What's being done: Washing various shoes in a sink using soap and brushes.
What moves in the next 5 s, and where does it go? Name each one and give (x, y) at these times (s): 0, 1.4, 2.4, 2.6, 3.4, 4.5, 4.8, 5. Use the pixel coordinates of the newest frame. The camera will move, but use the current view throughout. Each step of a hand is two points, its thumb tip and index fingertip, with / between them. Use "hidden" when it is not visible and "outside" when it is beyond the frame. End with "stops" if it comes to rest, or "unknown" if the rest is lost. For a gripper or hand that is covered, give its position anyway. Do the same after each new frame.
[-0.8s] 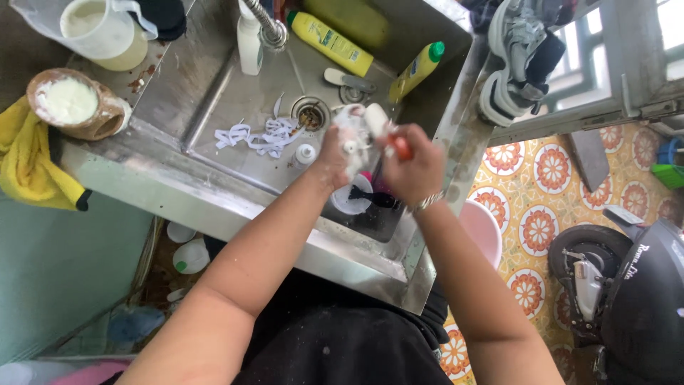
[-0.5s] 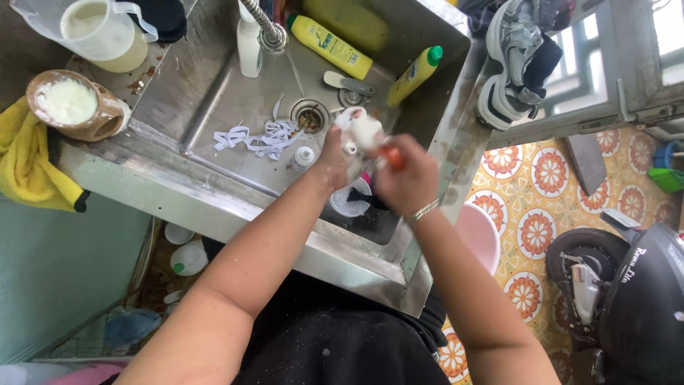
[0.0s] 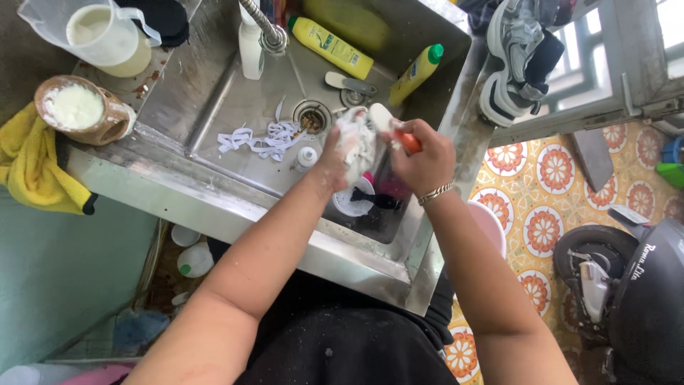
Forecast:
soapy white shoelace bundle: (355, 141) (346, 134) (349, 136) (337, 121) (341, 117) (361, 139) (362, 138) (362, 128)
orange-handled scrub brush: (393, 128) (363, 155) (381, 129) (372, 144) (370, 147) (395, 147) (393, 150) (384, 164)
left hand: (343, 116)/(365, 114) (349, 122)/(355, 119) (349, 113)/(360, 111) (339, 108)/(351, 115) (362, 117)/(362, 114) (362, 122)/(376, 126) (364, 127)/(381, 125) (375, 130)/(382, 122)
right hand: (386, 147)/(394, 141) (372, 164)/(373, 156) (372, 137)/(386, 137) (365, 146)/(378, 144) (371, 149)/(380, 152) (387, 157)/(393, 158) (385, 160)/(395, 161) (386, 162)/(394, 165)

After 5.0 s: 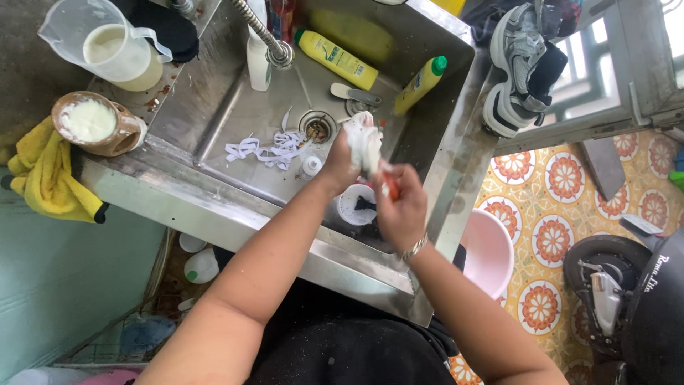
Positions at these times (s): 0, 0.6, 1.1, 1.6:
soapy white shoelace bundle: (360, 137) (365, 146) (359, 143) (276, 101)
orange-handled scrub brush: (381, 171) (382, 164) (402, 152) (394, 100)
left hand: (373, 138)/(380, 131) (381, 162)/(382, 155) (374, 140)/(370, 135) (289, 112)/(289, 104)
right hand: (383, 169)/(391, 172) (382, 162)/(396, 160) (404, 159)/(403, 156) (395, 108)/(392, 108)

